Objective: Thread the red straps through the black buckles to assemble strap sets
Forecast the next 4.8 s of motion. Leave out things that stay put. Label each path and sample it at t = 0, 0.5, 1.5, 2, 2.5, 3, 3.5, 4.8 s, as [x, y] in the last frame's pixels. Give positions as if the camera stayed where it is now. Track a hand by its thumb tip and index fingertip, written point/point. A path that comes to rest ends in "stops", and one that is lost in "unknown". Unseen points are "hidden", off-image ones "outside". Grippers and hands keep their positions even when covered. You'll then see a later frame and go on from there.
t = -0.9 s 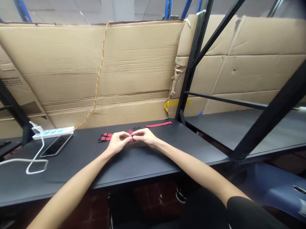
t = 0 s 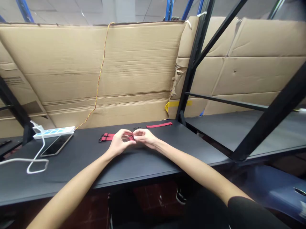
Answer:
red strap: [131, 137] [131, 135] [138, 143] [129, 146] [128, 147] [133, 134] [133, 136] [131, 140]
black slider buckle: [132, 137] [131, 134] hidden hidden [151, 138] hidden hidden hidden
black ring buckle: [134, 132] [134, 132] [134, 132] [128, 140] [127, 138] [126, 137] [127, 137] [131, 141]
left hand: [135, 142]/[132, 136] [133, 139]/[132, 133] [132, 145]/[133, 145] [128, 142]/[129, 142] [127, 140]/[127, 138] [126, 135]/[127, 135] [128, 136]/[129, 134] [129, 141]/[130, 142]
right hand: [135, 139]/[134, 135] [136, 136]/[139, 132] [146, 133]/[143, 131] [132, 147]/[127, 144] [131, 147]/[131, 146] [135, 136]/[135, 139] [135, 137]/[136, 139] [134, 143]/[133, 142]

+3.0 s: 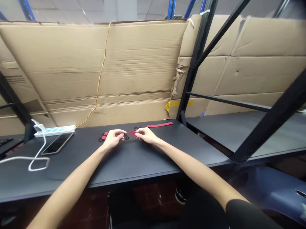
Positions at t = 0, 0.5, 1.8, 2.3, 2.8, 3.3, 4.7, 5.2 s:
red strap: [133, 134] [134, 135] [131, 139] [132, 142] [136, 139] [135, 142] [129, 139] [132, 136]
black slider buckle: hidden hidden hidden [140, 137] [137, 138] hidden [132, 137] [126, 137]
black ring buckle: [126, 136] [127, 137] [131, 140] [133, 145] hidden hidden hidden [122, 137]
left hand: [126, 135]/[127, 134] [128, 135]/[129, 133] [129, 140]/[130, 141] [124, 133]/[125, 130] [133, 139]/[133, 139] [134, 142]/[133, 143] [135, 141]/[134, 135] [128, 141]/[129, 136]
right hand: [135, 136]/[135, 138] [135, 137]/[136, 139] [134, 143]/[133, 141] [139, 145]/[138, 139] [133, 145]/[131, 139] [132, 150]/[131, 142] [134, 139]/[132, 137] [139, 135]/[138, 135]

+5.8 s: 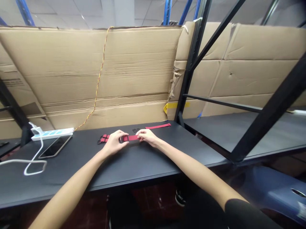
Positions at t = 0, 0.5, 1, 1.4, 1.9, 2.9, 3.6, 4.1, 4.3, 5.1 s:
red strap: [132, 138] [131, 140] [119, 147] [109, 144] [103, 144] stops
red strap: [158, 127] [158, 127] [159, 126] [160, 131] [136, 140] [126, 146] [128, 143] [129, 142] [127, 143] [131, 138]
black slider buckle: [127, 138] [127, 141] [114, 148] [109, 146] [101, 144] stops
black ring buckle: [121, 139] [121, 142] [111, 143] [104, 144] [95, 146] stops
black slider buckle: [138, 130] [138, 130] [138, 130] [138, 130] [139, 133] [139, 140] [132, 140] stops
left hand: [128, 142]/[129, 136] [129, 145]/[129, 141] [112, 151]/[114, 148] [100, 148]/[103, 146] [132, 148]/[135, 144] [129, 147]/[131, 145] [131, 143]/[132, 143] [132, 141]/[131, 141] [131, 138]/[130, 139] [130, 139]/[129, 137]
right hand: [137, 137]/[137, 137] [135, 140]/[136, 140] [148, 131]/[148, 129] [147, 135]/[149, 136] [139, 132]/[136, 132] [139, 141]/[138, 139] [133, 141]/[133, 139] [133, 141]/[131, 139] [132, 139]/[130, 137] [132, 140]/[129, 138]

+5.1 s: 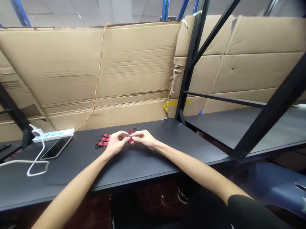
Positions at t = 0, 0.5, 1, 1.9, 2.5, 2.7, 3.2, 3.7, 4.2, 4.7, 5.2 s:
red strap: [131, 137] [130, 139] [129, 138] [138, 145] [130, 150] [133, 147] [132, 143] [133, 145] [132, 146] [133, 141] [139, 143]
black slider buckle: [131, 138] [132, 138] [130, 137] hidden hidden hidden [158, 139] [155, 137] hidden hidden hidden
black ring buckle: [135, 130] [135, 130] [135, 130] [135, 130] [130, 142] [126, 142] [128, 142] [130, 143] [131, 142] stops
left hand: [131, 138]/[130, 137] [135, 144]/[133, 138] [132, 142]/[132, 134] [132, 146]/[134, 144] [128, 144]/[131, 144] [127, 145]/[130, 139] [130, 146]/[130, 140] [133, 146]/[133, 142] [134, 145]/[132, 140] [132, 145]/[134, 139] [128, 137]/[128, 137]
right hand: [132, 140]/[129, 138] [133, 141]/[132, 139] [134, 138]/[134, 136] [137, 136]/[136, 132] [134, 149]/[130, 147] [136, 147]/[133, 145] [134, 142]/[134, 143] [133, 143]/[131, 145] [132, 144]/[131, 144] [132, 141]/[133, 139] [135, 141]/[135, 141]

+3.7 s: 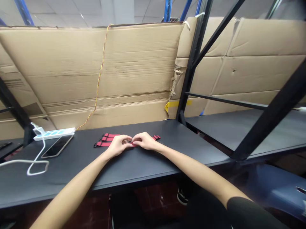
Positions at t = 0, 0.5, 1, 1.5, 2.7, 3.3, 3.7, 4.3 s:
red strap: [133, 145] [132, 146] [134, 141] [139, 143] [130, 143] stops
black slider buckle: [156, 137] hidden hidden hidden [135, 136] [134, 138] stops
left hand: [133, 146]/[133, 142] [134, 145]/[133, 140] [133, 145]/[135, 139] [129, 137]/[129, 137] [132, 139]/[131, 139] [132, 139]/[130, 139] [131, 138]/[130, 138] [132, 140]/[131, 139]
right hand: [133, 143]/[132, 145] [132, 144]/[132, 144] [133, 141]/[134, 139] [136, 141]/[135, 141] [134, 145]/[133, 137] [134, 146]/[130, 138] [135, 138]/[132, 137] [135, 140]/[132, 140]

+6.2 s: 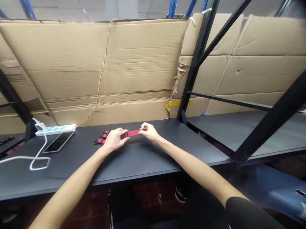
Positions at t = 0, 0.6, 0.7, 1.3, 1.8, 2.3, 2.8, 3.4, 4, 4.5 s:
red strap: [101, 141] [101, 141] [101, 141] [111, 137] [111, 133] [112, 129] stops
red strap: [132, 133] [124, 144] [114, 150] [111, 141] [111, 136] [112, 132] stops
black slider buckle: [128, 134] [112, 147] [109, 150] hidden hidden hidden hidden hidden hidden hidden
red strap with black buckles: [108, 132] [108, 132] [108, 132] [114, 131] [116, 125] stops
red strap with black buckles: [105, 136] [105, 136] [105, 136] [112, 134] [117, 130] [113, 127] stops
left hand: [129, 138]/[129, 134] [121, 146]/[122, 143] [109, 152]/[112, 147] [108, 142]/[109, 143] [119, 133]/[120, 134] [136, 140]/[132, 132] [136, 140]/[131, 132] unknown
right hand: [138, 133]/[143, 130] [135, 138]/[135, 135] [134, 139]/[134, 136] [134, 140]/[133, 138] [138, 136]/[136, 134] [138, 141]/[135, 132] unknown

